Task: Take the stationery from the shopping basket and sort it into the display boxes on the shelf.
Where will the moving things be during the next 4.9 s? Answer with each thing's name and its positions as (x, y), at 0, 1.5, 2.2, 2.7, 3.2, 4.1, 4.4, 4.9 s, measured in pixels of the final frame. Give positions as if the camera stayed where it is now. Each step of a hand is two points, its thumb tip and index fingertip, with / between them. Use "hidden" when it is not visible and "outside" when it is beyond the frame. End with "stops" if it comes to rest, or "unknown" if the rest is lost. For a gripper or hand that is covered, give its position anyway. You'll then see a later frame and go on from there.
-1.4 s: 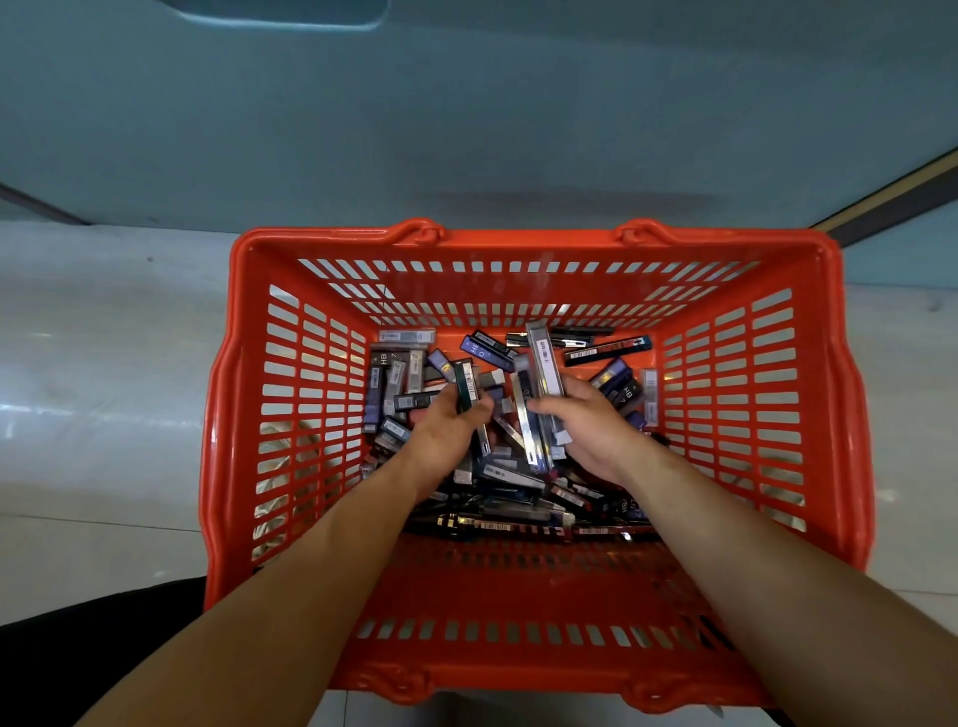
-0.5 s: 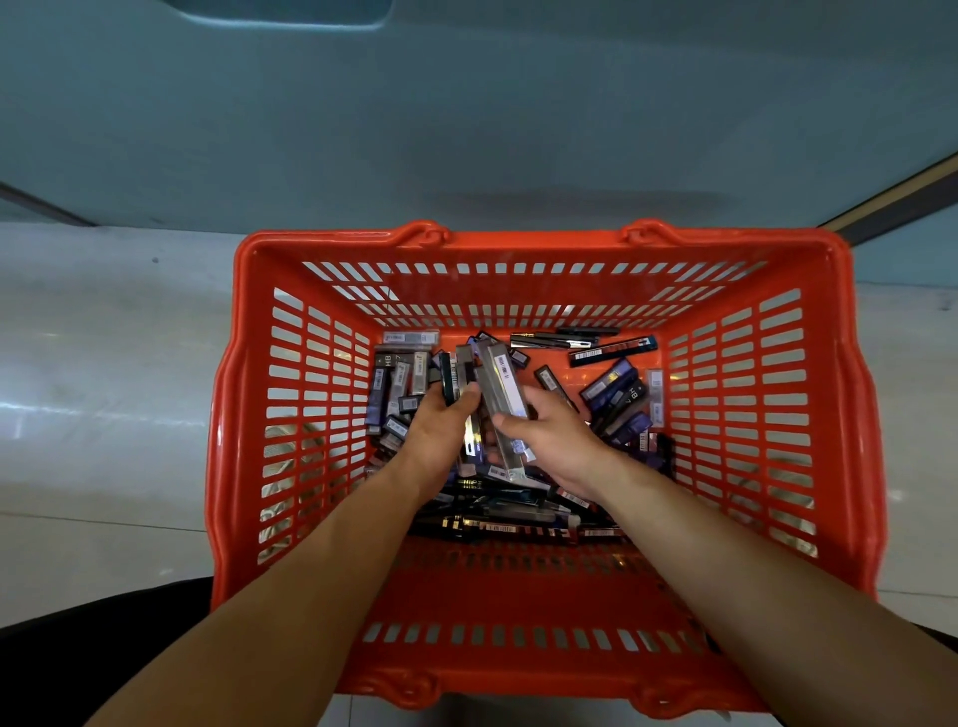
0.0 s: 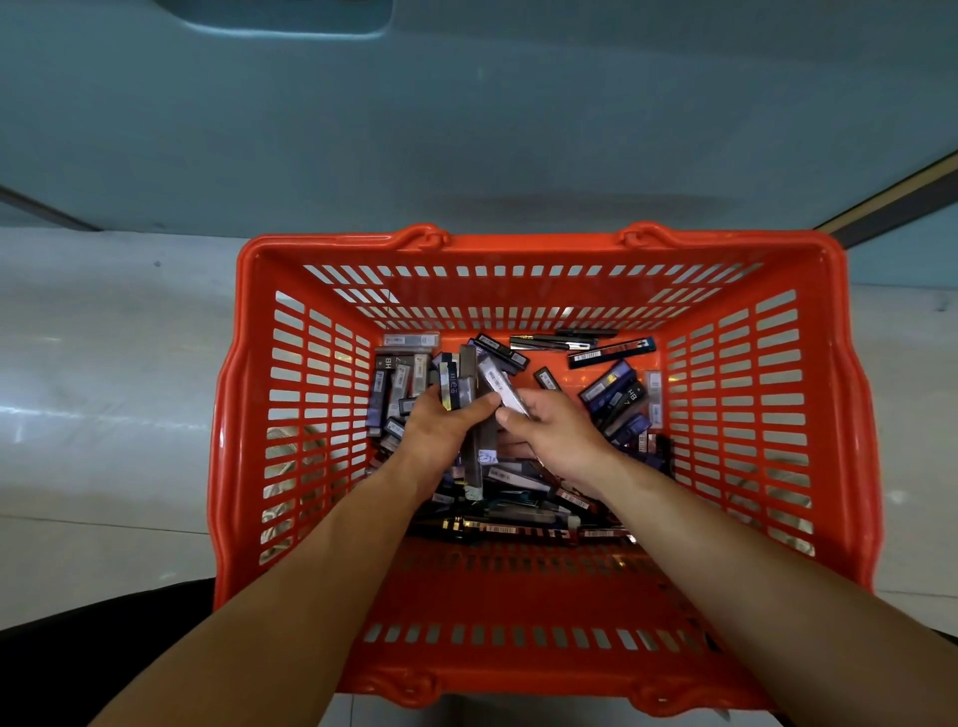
grey lead case with pale pink cap: (503, 388) hidden hidden hidden outside hidden hidden hidden

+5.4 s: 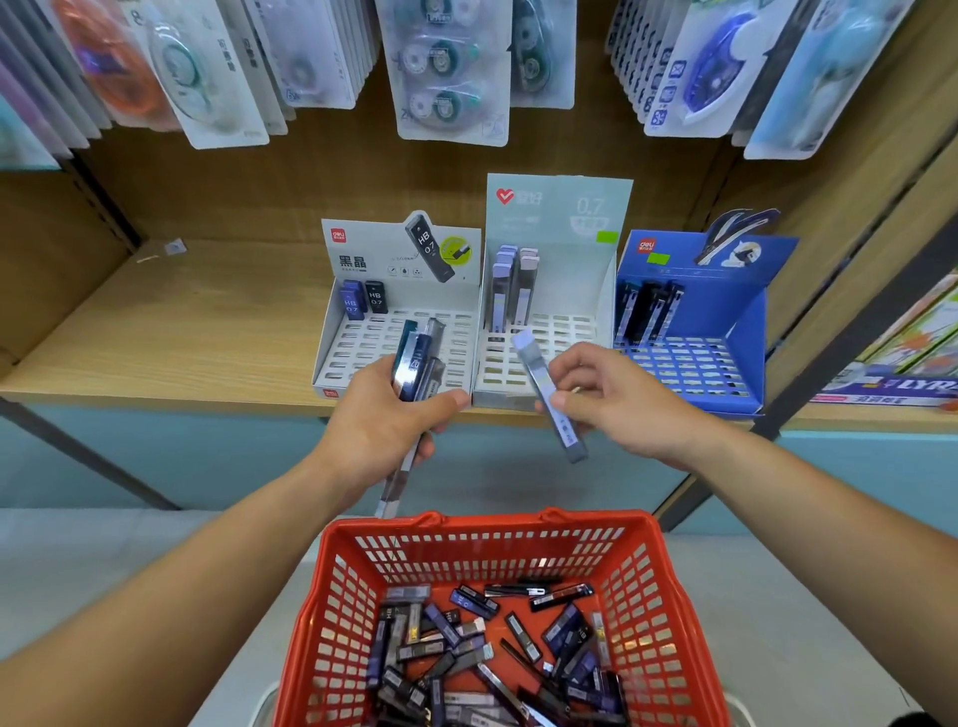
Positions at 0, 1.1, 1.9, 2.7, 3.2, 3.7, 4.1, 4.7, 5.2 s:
bunch of pencil lead cases: (416, 364) (398, 363) (402, 360) (424, 356) (448, 327) (453, 331) (451, 332) (428, 329) (441, 390)
grey lead case with lavender cap: (549, 396) (518, 301) (498, 307) (496, 309) (501, 309) (502, 306) (499, 316) (499, 308) (499, 308)
grey lead case with light blue cap: hidden hidden hidden hidden hidden hidden hidden (451, 393) (514, 426)
left hand: (464, 390)/(444, 383) (434, 385)/(424, 381) (444, 382)/(436, 382) (461, 379)/(451, 379) (468, 346)/(456, 344) (488, 354)/(465, 347) (485, 354)/(464, 349) (479, 341)/(477, 344) (496, 416)/(484, 418)
right hand: (552, 396)/(543, 376) (531, 280)/(535, 264) (507, 302)/(492, 278) (502, 300)/(494, 285) (504, 295)/(501, 279) (504, 286)/(501, 269) (506, 306)/(501, 292) (526, 321)/(507, 310) (561, 357)/(547, 374)

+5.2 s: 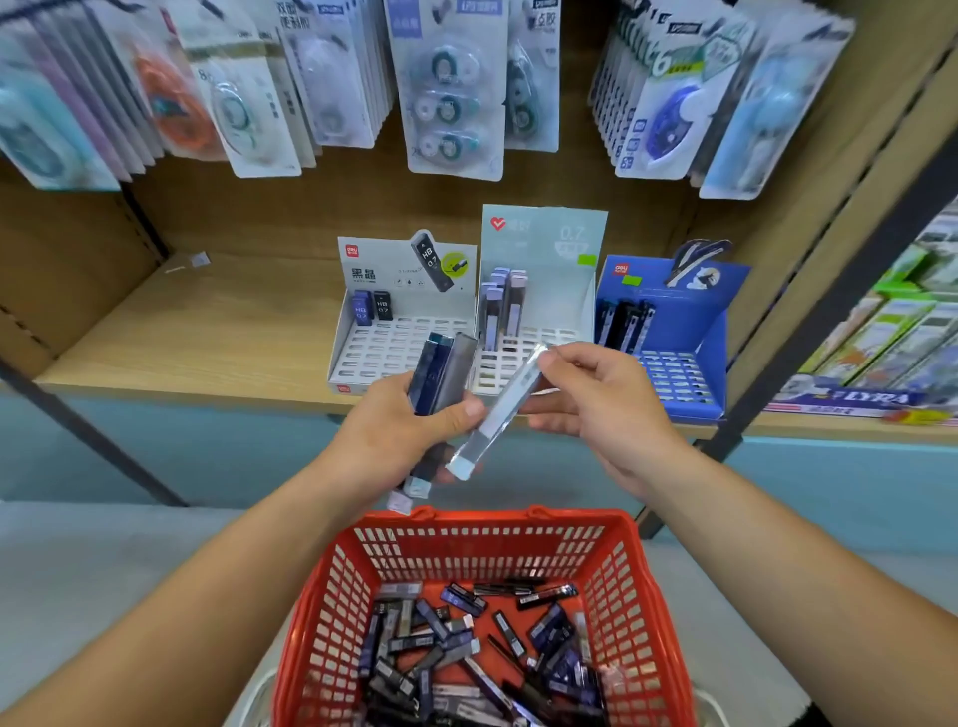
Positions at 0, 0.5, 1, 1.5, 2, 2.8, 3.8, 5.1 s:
bunch of pencil lead cases: (439, 381) (414, 354) (444, 354) (455, 350) (456, 362) (456, 363) (439, 357) (430, 348)
grey lead case with light blue cap: (498, 412) (490, 405) (545, 400) (553, 291) (548, 295) hidden (531, 289) (531, 289)
left hand: (483, 402)/(474, 406) (448, 374)/(439, 369) (473, 372)/(459, 371) (476, 365)/(463, 364) (477, 378)/(464, 372) (475, 381)/(464, 373) (462, 373)/(462, 375) (481, 392)/(459, 364)
right hand: (539, 356)/(527, 370) (517, 417)/(507, 418) (537, 402)/(527, 331) (558, 261)/(563, 237) (554, 278)/(558, 265) (505, 280)/(492, 257) (517, 337)/(507, 322) (511, 431)/(502, 384)

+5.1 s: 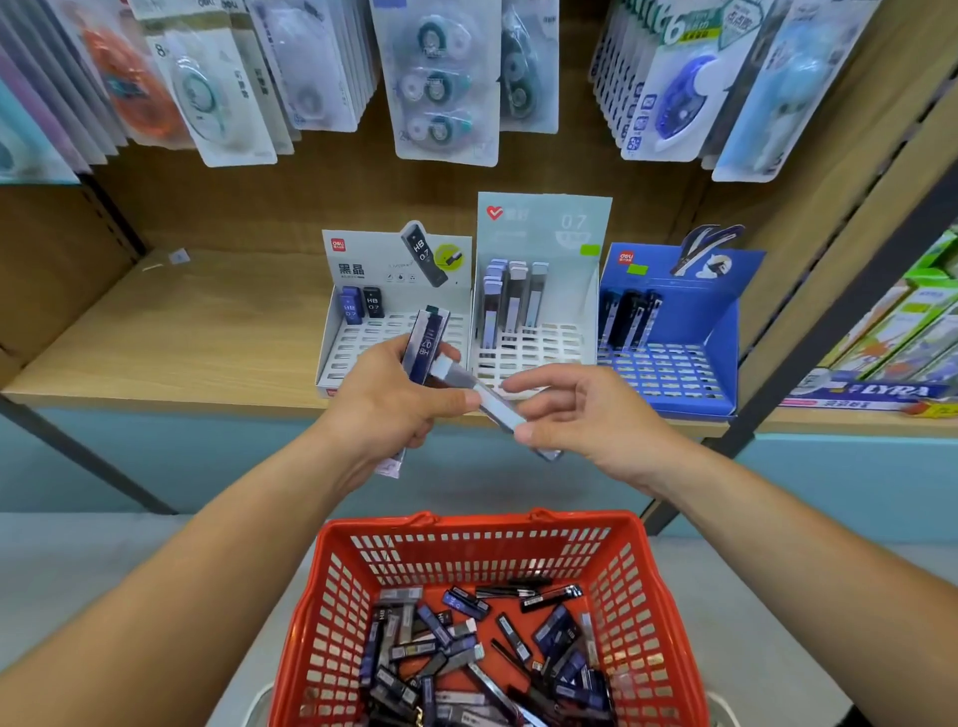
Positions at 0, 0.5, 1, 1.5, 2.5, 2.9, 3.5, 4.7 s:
bunch of pencil lead cases: (424, 351) (433, 368) (437, 359) (442, 358) hidden hidden hidden hidden
grey lead case with light blue cap: (495, 406) (548, 394) (552, 288) (538, 303) stops
navy blue lead case: hidden hidden hidden (447, 353) (526, 382) (515, 393) (615, 390) (674, 319)
dark teal lead case: hidden hidden hidden hidden (499, 373) (499, 338) (512, 366) (586, 348)
grey lead case with pale pink cap: hidden hidden hidden hidden (453, 373) (444, 349) (474, 370) (573, 339)
left hand: (480, 398)/(455, 367) (474, 373)/(453, 388) (454, 363)/(446, 376) (460, 364)/(453, 374) (492, 387)/(485, 387) (475, 328)/(481, 364) (512, 374)/(504, 376) (591, 350)/(583, 358)
right hand: (514, 439)/(502, 388) (537, 384)/(539, 330) (564, 266)/(574, 248) (550, 278)/(545, 270) (556, 368)/(547, 363) (526, 401)/(526, 399) (603, 417)/(610, 321) (687, 297)/(687, 283)

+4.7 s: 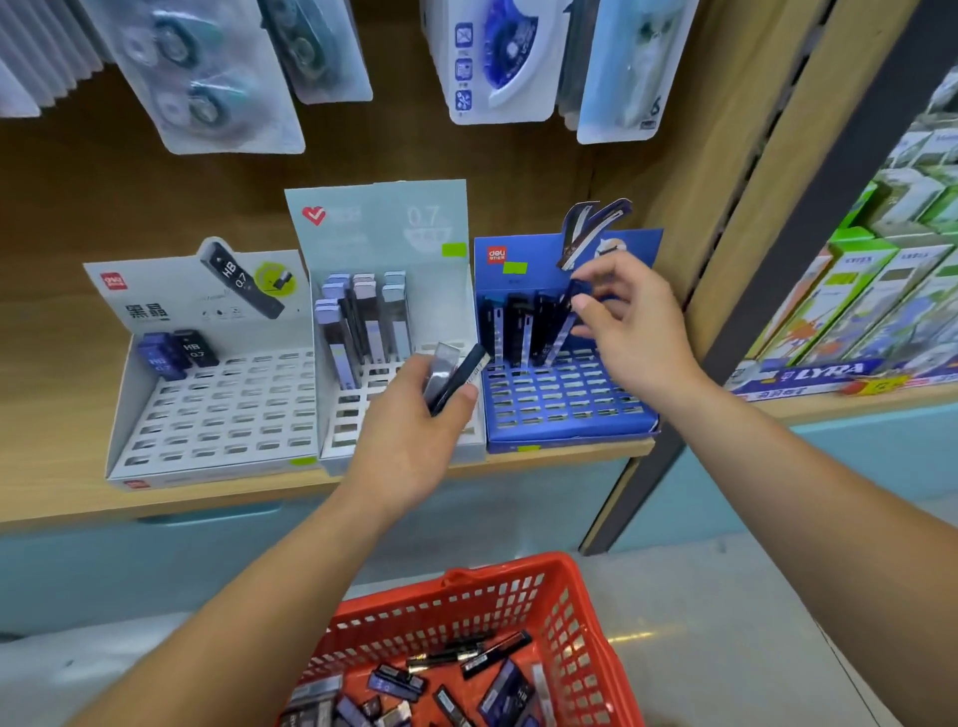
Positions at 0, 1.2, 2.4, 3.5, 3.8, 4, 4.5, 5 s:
navy blue lead case: (564, 327) (558, 329) (551, 337) (536, 351) stops
dark teal lead case: (460, 378) (462, 372) (522, 398) (321, 516) (340, 510) (333, 497) (427, 542) (540, 333)
grey lead case with pale pink cap: (442, 369) (442, 368) (502, 392) (135, 489) (192, 476) (195, 461) (326, 446) (441, 417)
left hand: (467, 380)/(457, 392) (471, 378)/(464, 379) (525, 409)/(506, 414) (252, 491)/(220, 493) (290, 495)/(264, 483) (282, 466)/(264, 456) (383, 460)/(377, 454) (464, 432)/(457, 441)
right hand: (580, 295)/(574, 278) (575, 305)/(566, 289) (555, 317)/(538, 293) (378, 548)/(365, 529) (332, 548)/(300, 497) (349, 490)/(328, 560) (418, 491)/(382, 406) (555, 292)/(560, 275)

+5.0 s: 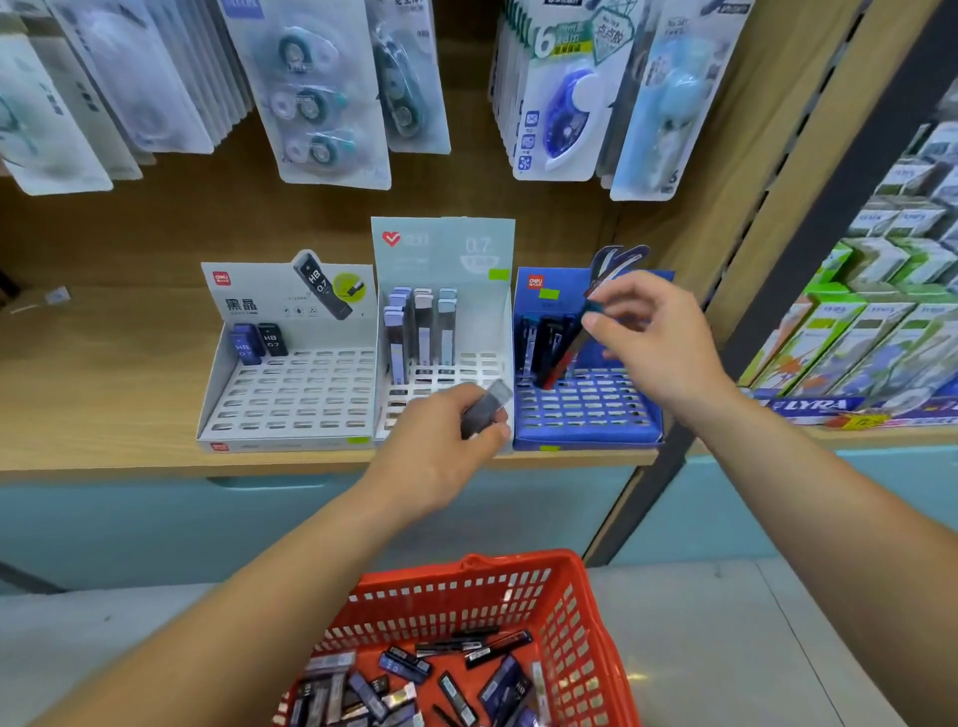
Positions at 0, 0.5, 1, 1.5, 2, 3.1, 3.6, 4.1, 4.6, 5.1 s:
dark teal lead case: (570, 346) (542, 350) (537, 353) (537, 349) (533, 355) (519, 359) (519, 359) hidden hidden hidden
grey lead case with pale pink cap: (485, 408) (524, 428) (519, 421) (518, 423) (520, 424) (425, 472) (390, 482) (438, 383) (433, 334) (409, 331)
left hand: (502, 421)/(496, 428) (530, 437)/(528, 435) (531, 434)/(534, 437) (531, 435)/(534, 433) (534, 437)/(536, 433) (402, 479)/(404, 457) (381, 447)/(371, 419) (399, 417)/(401, 402) (388, 459)/(404, 415) (386, 456)/(403, 417)
right hand: (585, 315)/(590, 301) (555, 332)/(556, 320) (539, 334)/(534, 326) (539, 329)/(538, 319) (534, 325)/(527, 313) (477, 460)/(477, 487) (406, 475)/(405, 462) (445, 328)/(442, 320) (448, 306)/(446, 304) (407, 292)/(408, 292)

